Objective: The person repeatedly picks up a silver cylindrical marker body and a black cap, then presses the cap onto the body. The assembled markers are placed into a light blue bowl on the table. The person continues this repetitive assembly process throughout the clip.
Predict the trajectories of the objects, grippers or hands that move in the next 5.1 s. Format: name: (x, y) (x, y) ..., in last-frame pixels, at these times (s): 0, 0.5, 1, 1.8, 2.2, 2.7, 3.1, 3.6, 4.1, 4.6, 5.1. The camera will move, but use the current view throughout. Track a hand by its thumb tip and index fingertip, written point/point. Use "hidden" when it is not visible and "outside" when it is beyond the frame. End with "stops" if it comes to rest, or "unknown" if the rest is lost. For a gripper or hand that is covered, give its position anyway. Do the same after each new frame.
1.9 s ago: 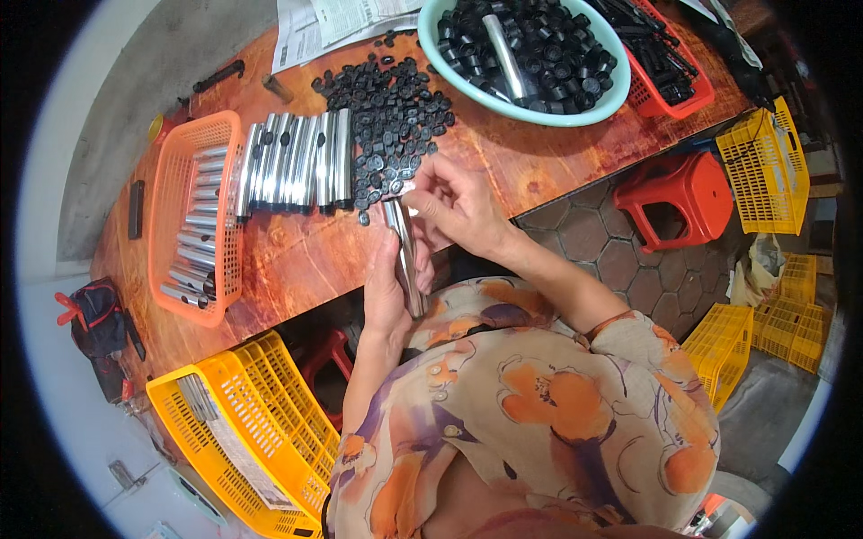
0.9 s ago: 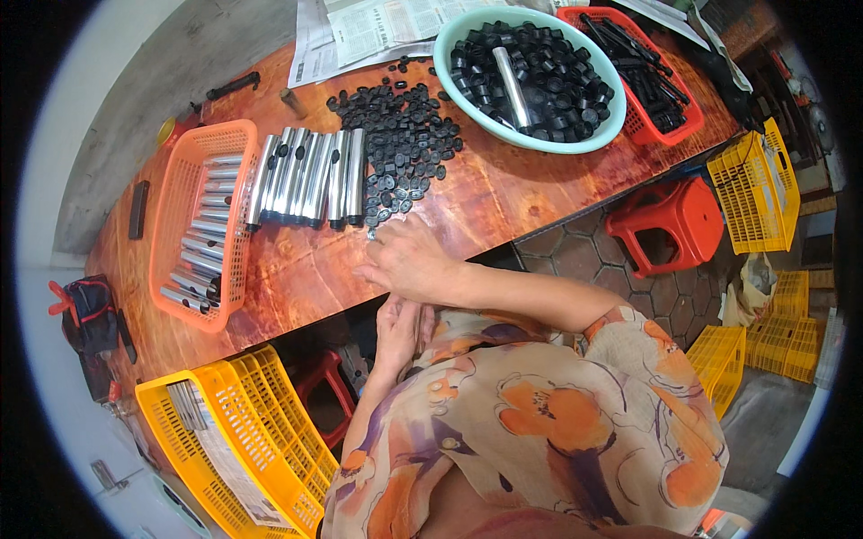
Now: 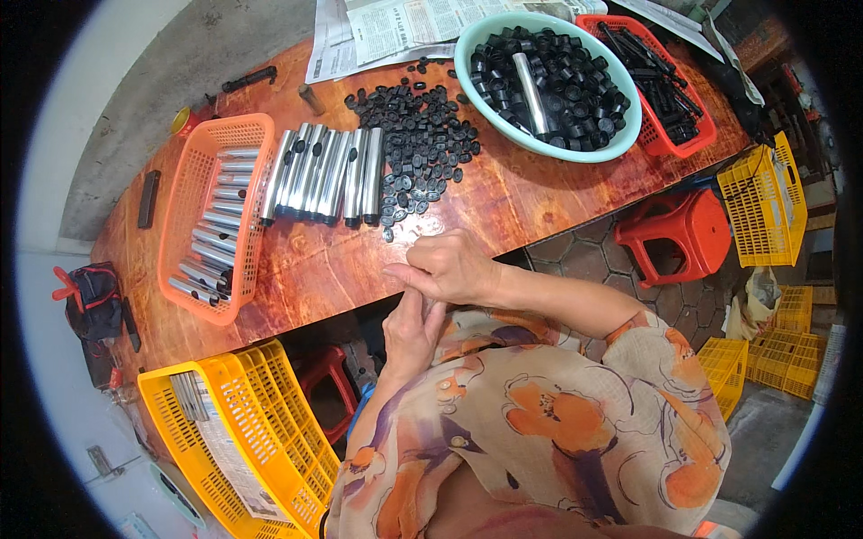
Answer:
silver metal tube: (426, 305) (437, 275) (447, 264) (437, 282) (447, 312) (474, 304) (452, 328) (430, 344) (419, 328) (412, 298) (415, 236)
left hand: (439, 299)/(428, 289) (440, 291)/(422, 268) (453, 276)/(433, 247) (444, 275)/(457, 290) (442, 271)/(454, 288) (481, 268)/(482, 281) (470, 294)/(461, 314) (457, 315)/(446, 328) (439, 304)/(433, 321) (397, 278)/(447, 281) (397, 213)/(425, 213)
right hand: (394, 273)/(428, 271) (423, 267)/(428, 258) (428, 232)/(431, 238) (398, 256)/(423, 250) (370, 257)/(390, 248) (382, 274)/(389, 268) (375, 294)/(370, 286) (368, 305)/(374, 293) (353, 297)/(363, 284) (476, 187)/(479, 178) (565, 105)/(563, 93)

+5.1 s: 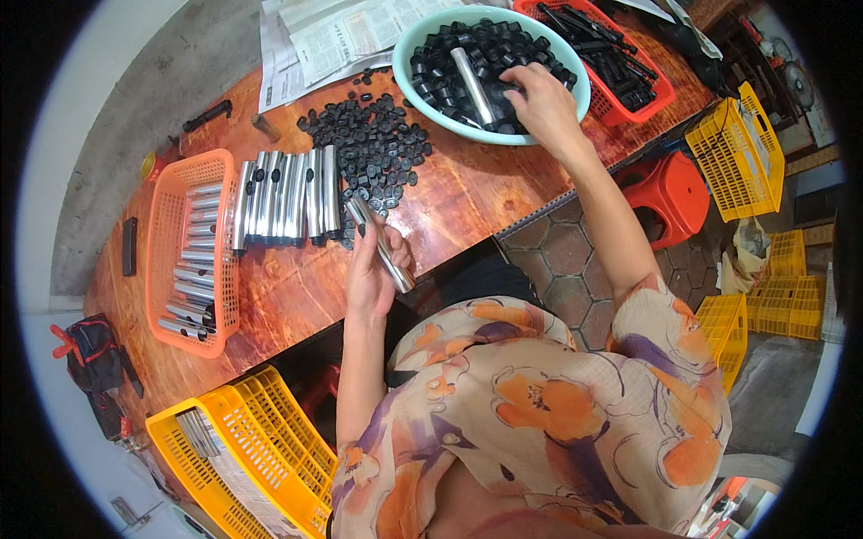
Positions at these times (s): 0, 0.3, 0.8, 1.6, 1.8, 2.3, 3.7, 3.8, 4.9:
silver metal tube: (380, 245) (382, 246) (391, 245) (381, 241) (375, 229) (399, 323) (503, 79) (506, 76) (496, 84)
silver metal tube: (330, 190) (330, 190) (330, 190) (330, 190) (330, 190) (330, 190) (330, 176) (331, 173) (373, 244)
black end cap: hidden hidden (356, 202) (340, 205) (334, 201) hidden hidden hidden (507, 124)
left hand: (359, 225)/(386, 221) (348, 225)/(386, 217) (357, 223)/(401, 218) (348, 234)/(376, 211) (341, 229)/(374, 206) (419, 397)/(412, 274) (335, 190)/(318, 181) (337, 187)/(319, 178) (359, 230)/(378, 224)
right hand: (511, 92)/(507, 80) (508, 86)/(505, 81) (355, 180)/(354, 170) (386, 224)/(383, 179) (397, 261)/(390, 213) (440, 330)/(414, 295) (512, 110)/(508, 85) (515, 99)/(514, 74) (417, 187)/(418, 172)

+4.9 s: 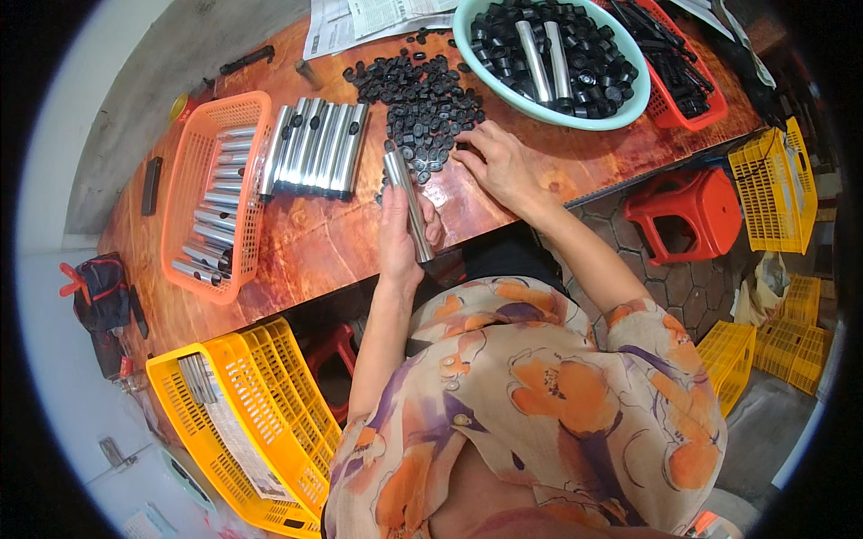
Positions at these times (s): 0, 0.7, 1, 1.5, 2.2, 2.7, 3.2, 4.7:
silver metal tube: (409, 205) (422, 208) (423, 212) (418, 218) (453, 251) (449, 248) (444, 258) (447, 282)
left hand: (396, 188)/(417, 185) (404, 185)/(420, 180) (401, 186)/(424, 186) (394, 188)/(426, 185) (443, 224)/(464, 225) (459, 256)/(444, 228) (454, 263)/(457, 253) (474, 277)/(466, 284)
right hand: (462, 153)/(465, 138) (428, 181)/(416, 176) (422, 183)/(418, 175) (440, 178)/(431, 174) (443, 181)/(446, 207) (435, 194)/(450, 217) (415, 214)/(435, 213) (377, 247)/(376, 234)

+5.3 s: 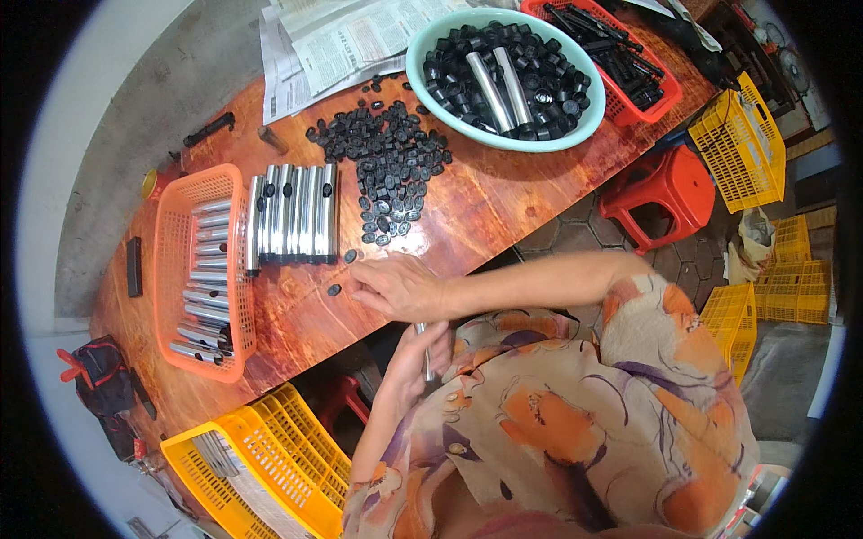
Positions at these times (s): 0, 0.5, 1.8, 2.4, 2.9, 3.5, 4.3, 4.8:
silver metal tube: (425, 348) (418, 306) (429, 274) (427, 272) (408, 259) (444, 345) (490, 122) (534, 77)
black end cap: hidden hidden (450, 162) (408, 221) (371, 229) hidden hidden hidden
small black oval plug: hidden hidden (420, 258) (417, 258) (402, 258) hidden hidden hidden
small black oval plug: (333, 290) (333, 290) (333, 290) (333, 290) (333, 290) (333, 290) (333, 290) (353, 251)
left hand: (443, 320)/(439, 332) (396, 285)/(435, 289) (404, 248)/(437, 237) (399, 249)/(434, 234) (381, 258)/(398, 228) (466, 391)/(442, 289) (363, 296)/(317, 281) (426, 274)/(364, 257)
right hand: (359, 296)/(361, 284) (437, 248)/(435, 243) (464, 164)/(452, 149) (423, 217)/(416, 215) (426, 293)/(414, 241) (468, 349)/(444, 322) (522, 157)/(512, 122) (540, 92)/(546, 63)

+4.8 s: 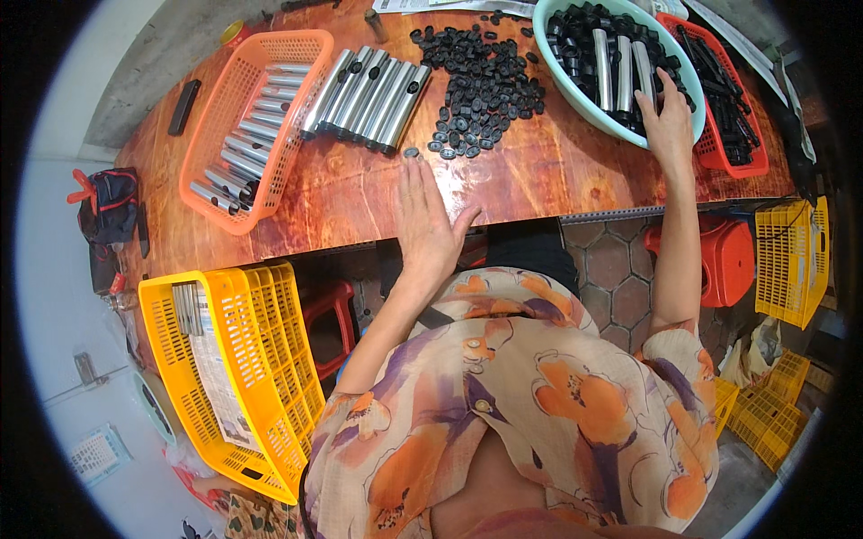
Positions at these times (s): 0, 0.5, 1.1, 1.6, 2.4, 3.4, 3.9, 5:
silver metal tube: (406, 108) (406, 108) (400, 81) (388, 185) (418, 175) (428, 190) (431, 192) (472, 221)
left hand: (472, 206)/(420, 163) (451, 145)/(430, 114) (406, 94)/(388, 91) (367, 168)/(392, 159) (389, 160)/(411, 140) (400, 161)/(434, 147) (416, 167)/(442, 163) (483, 235)/(467, 205)
right hand: (645, 93)/(660, 72) (574, 145)/(575, 126) (460, 145)/(456, 126) (430, 140)/(429, 120) (418, 170)/(431, 159) (430, 182)/(431, 173) (445, 165)/(443, 153) (459, 179)/(474, 191)

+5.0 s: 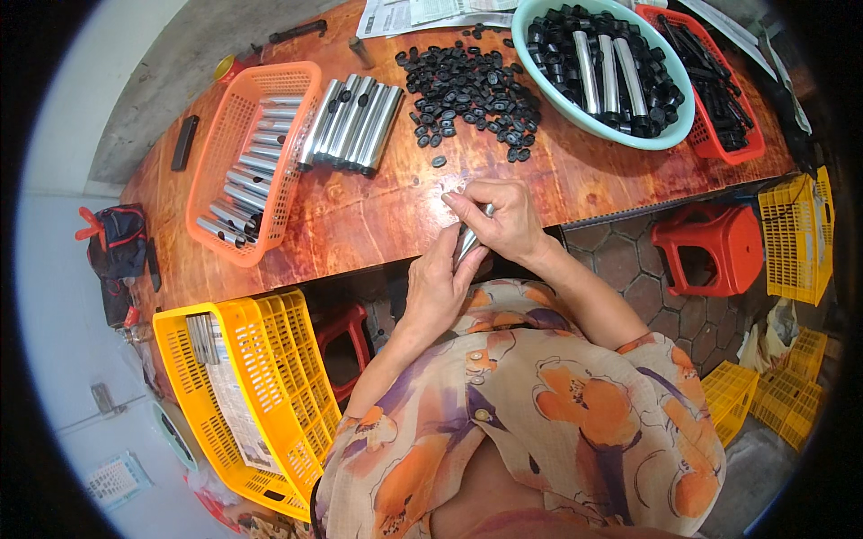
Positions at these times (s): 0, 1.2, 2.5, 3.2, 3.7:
silver metal tube: (469, 239) (454, 289) (443, 283) (420, 201) (458, 196)
left hand: (482, 251)/(465, 222) (472, 261)/(468, 276) (469, 261)/(462, 269) (407, 186)/(428, 178) (444, 176)/(465, 174)
right hand: (453, 198)/(469, 209) (401, 225)/(408, 215) (379, 230)/(382, 210) (652, 104)/(653, 92) (640, 101)/(639, 75)

